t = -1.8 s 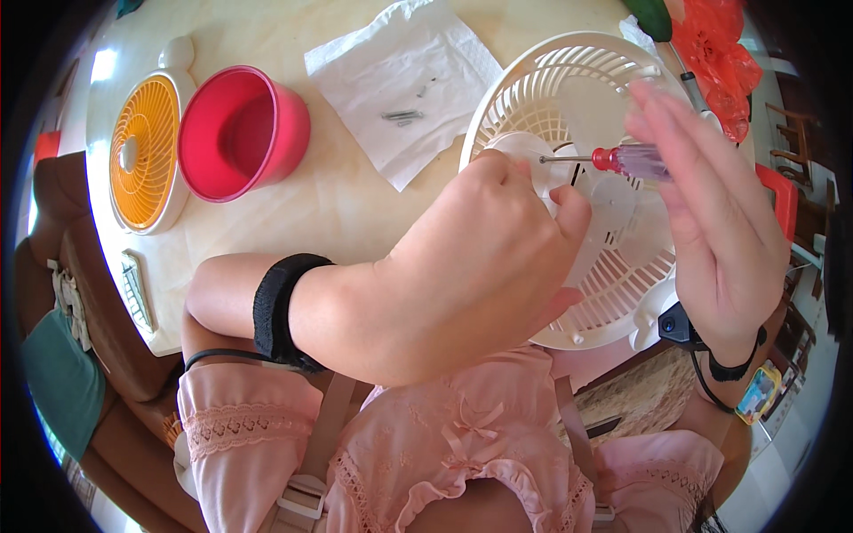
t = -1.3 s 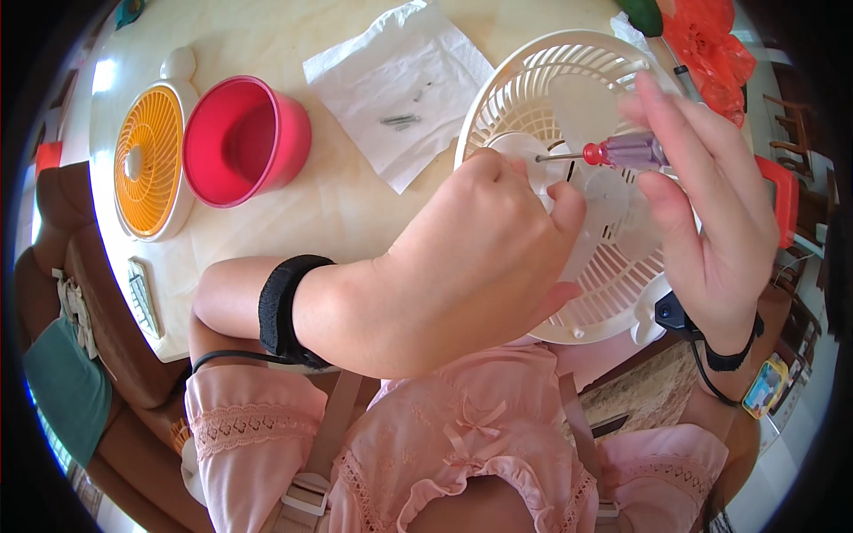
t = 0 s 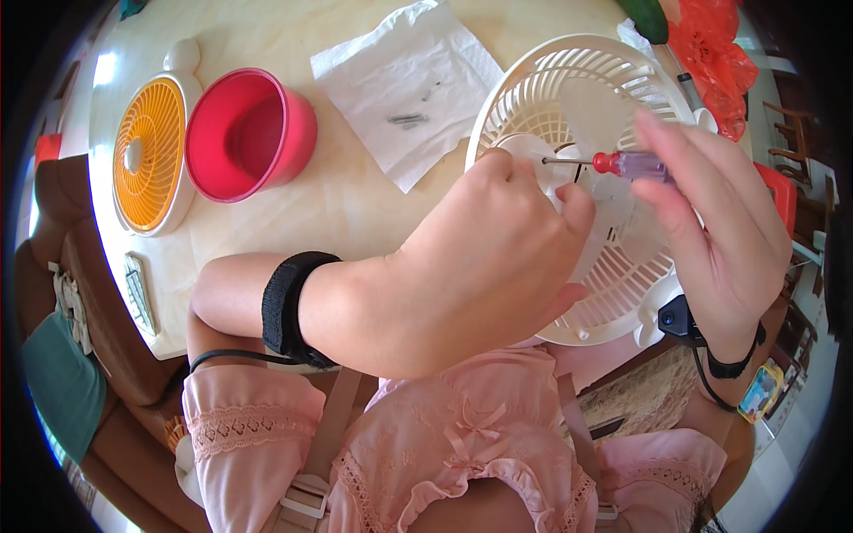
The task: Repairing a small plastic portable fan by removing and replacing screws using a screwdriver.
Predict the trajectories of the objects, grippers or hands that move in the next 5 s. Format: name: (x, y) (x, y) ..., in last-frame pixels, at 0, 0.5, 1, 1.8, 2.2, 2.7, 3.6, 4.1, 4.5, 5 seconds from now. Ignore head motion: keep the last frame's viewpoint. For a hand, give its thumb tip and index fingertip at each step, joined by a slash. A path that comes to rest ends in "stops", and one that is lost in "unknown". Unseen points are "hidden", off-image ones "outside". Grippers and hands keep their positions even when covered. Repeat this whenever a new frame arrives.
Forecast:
right hand: (665, 185)/(637, 123) (669, 199)/(633, 135) (653, 176)/(624, 95) (670, 181)/(627, 119) (651, 185)/(626, 121) (665, 189)/(632, 135) (661, 197)/(640, 133) (652, 212)/(624, 148) (666, 188)/(626, 127) (655, 207)/(632, 145)

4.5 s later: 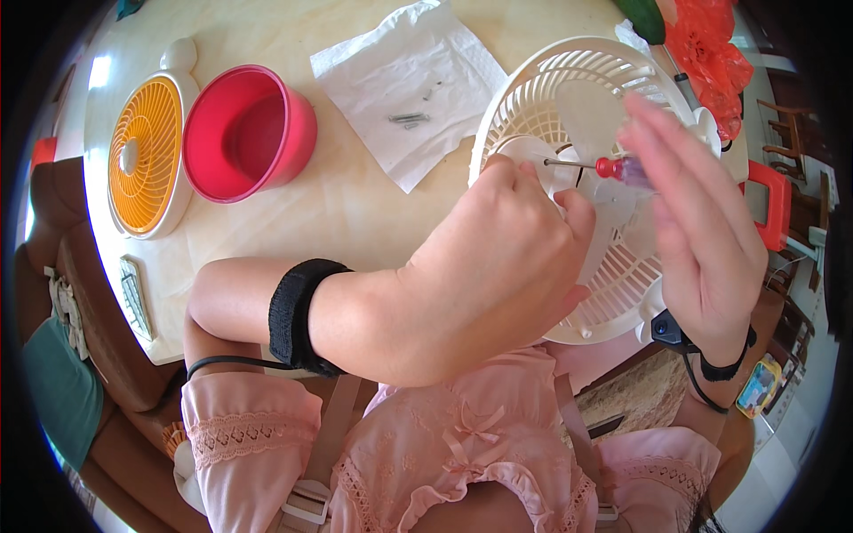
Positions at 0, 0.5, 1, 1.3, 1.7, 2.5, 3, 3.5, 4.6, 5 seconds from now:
right hand: (668, 186)/(630, 126) (657, 204)/(636, 143) (648, 210)/(624, 148) (669, 186)/(645, 124) (659, 221)/(639, 169) (668, 189)/(633, 138) (656, 217)/(635, 159) (664, 183)/(639, 119) (638, 211)/(637, 138) (648, 203)/(633, 136)

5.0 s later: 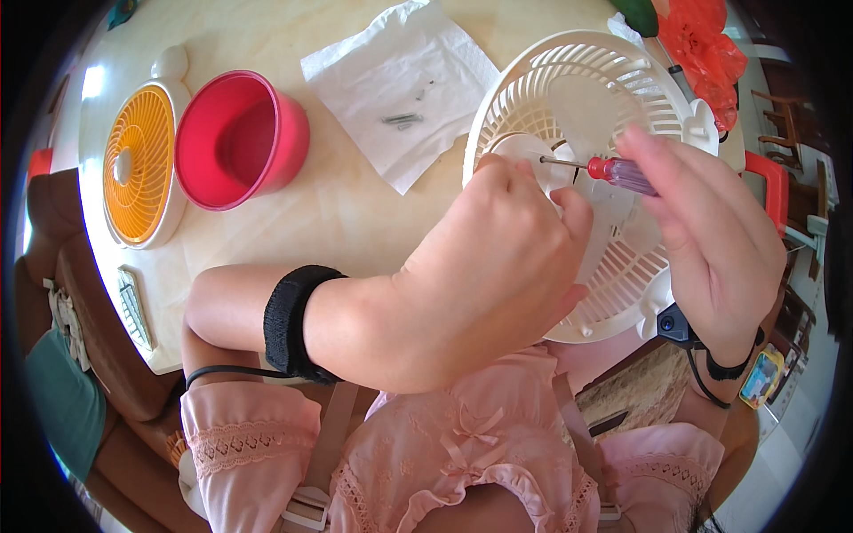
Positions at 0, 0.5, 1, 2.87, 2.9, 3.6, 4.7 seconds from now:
screwdriver with purple and red handle: (604, 169) (611, 158) (610, 170) (744, 318) (743, 320) (735, 306) (727, 316)
white plastic fan body with blades: (598, 187) (598, 187) (600, 187) (575, 177) (576, 177) (570, 173) (551, 164)
left hand: (561, 278)/(524, 226) (564, 277)/(528, 218) (560, 277)/(527, 220) (484, 146)/(529, 124) (489, 147)/(533, 126) (475, 158)/(517, 125) (503, 166)/(482, 145)
right hand: (648, 199)/(631, 131) (662, 187)/(639, 127) (644, 210)/(637, 144) (756, 347)/(757, 326) (755, 347)/(756, 326) (750, 333)/(751, 313) (745, 338)/(750, 318)

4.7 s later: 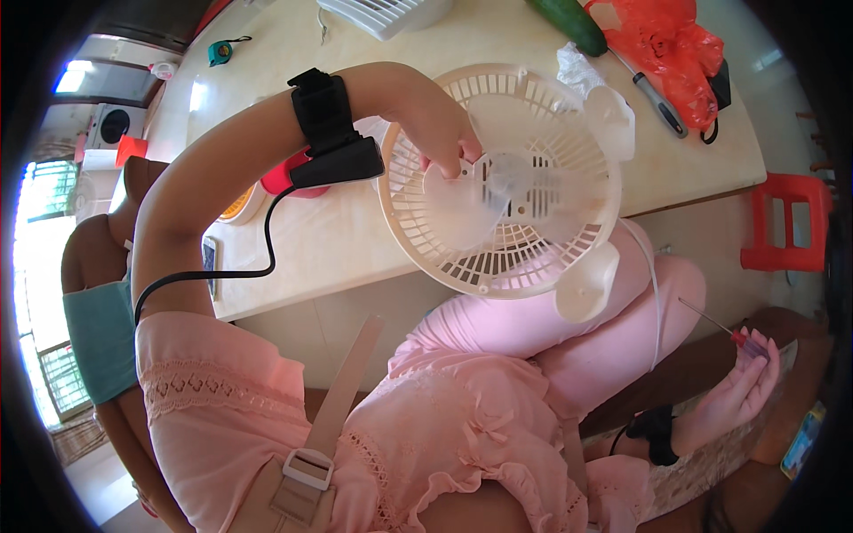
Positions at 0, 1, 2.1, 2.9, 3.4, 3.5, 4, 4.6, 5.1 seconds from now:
screwdriver with purple and red handle: (738, 338) (739, 337) (579, 166) (492, 149) (490, 146) (490, 147) (483, 147) (473, 135) (461, 129)
left hand: (449, 180)/(453, 171) (470, 157)/(468, 161) (462, 164)/(471, 164) (423, 206)/(442, 177) (431, 192)/(455, 163) (433, 190)/(457, 161) (426, 188)/(452, 164) (441, 185)/(464, 151) (432, 189)/(453, 160)
right hand: (761, 363)/(768, 338) (759, 361)/(765, 334) (645, 162)/(644, 121) (532, 147)/(515, 124) (535, 139)/(517, 115) (537, 139)/(519, 114) (532, 141)/(507, 116) (516, 136)/(497, 111) (497, 127)/(481, 103)

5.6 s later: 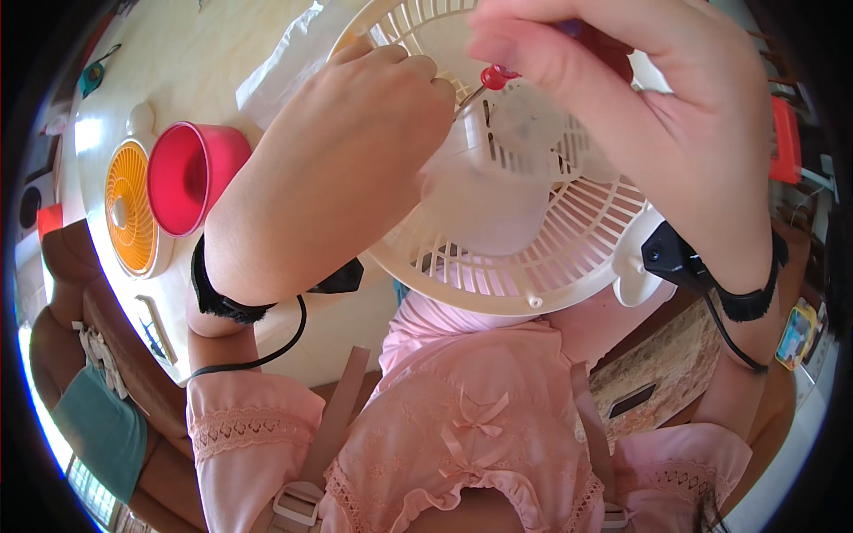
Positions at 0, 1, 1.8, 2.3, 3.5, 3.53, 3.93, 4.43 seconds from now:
screwdriver with purple and red handle: (496, 76) (501, 72) (494, 75) (469, 60) (495, 56) (513, 45) (493, 77) (497, 87)
white plastic fan body with blades: (501, 136) (504, 136) (508, 138) (504, 140) (502, 153) (502, 149) stops
left hand: (404, 163)/(428, 109) (402, 166)/(429, 107) (421, 157)/(421, 116) (415, 157)/(417, 116) (415, 158)/(421, 126) (413, 161)/(418, 128) (407, 161)/(430, 114) (409, 153)/(413, 126)
right hand: (534, 66)/(513, 20) (517, 88)/(509, 34) (514, 72)/(500, 30) (504, 69)/(486, 30) (516, 68)/(488, 32) (517, 67)/(489, 32) (530, 67)/(496, 34) (539, 61)/(501, 29)

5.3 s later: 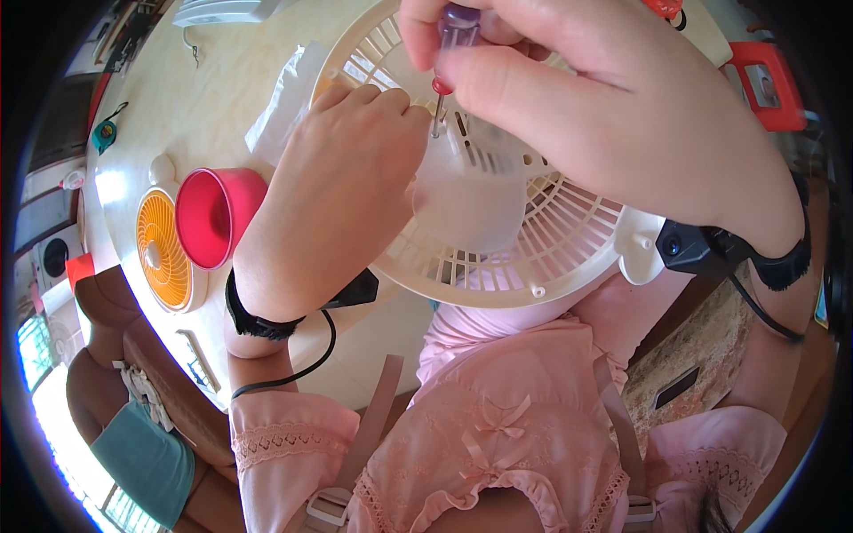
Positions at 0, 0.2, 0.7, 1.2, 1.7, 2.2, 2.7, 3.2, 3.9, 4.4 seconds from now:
screwdriver with purple and red handle: (443, 84) (452, 84) (519, 80) (760, 179) (770, 195) (771, 201) (769, 197) (789, 218) (600, 98) (589, 98)
white plastic fan body with blades: (488, 147) (488, 147) (496, 142) (489, 136) (489, 134) (488, 134) (485, 133) (493, 135) (493, 139) (508, 143)
small metal screw: (436, 135) (434, 135) (442, 131) hidden hidden hidden hidden hidden hidden (352, 165)
left hand: (410, 170)/(406, 147) (407, 168)/(405, 147) (396, 156)/(413, 128) (400, 132)/(403, 130) (401, 139)/(406, 136) (420, 136)/(416, 133) (426, 127)/(421, 122) (414, 148)/(407, 139) (332, 122)/(336, 106) (348, 181)/(331, 168)
right hand: (485, 53)/(443, 37) (496, 49)/(453, 33) (599, 71)/(554, 44) (783, 210)/(783, 184) (789, 228)/(789, 206) (787, 231)/(786, 210) (785, 229)/(784, 208) (813, 234)/(805, 204) (614, 182)/(567, 65) (610, 168)/(547, 71)

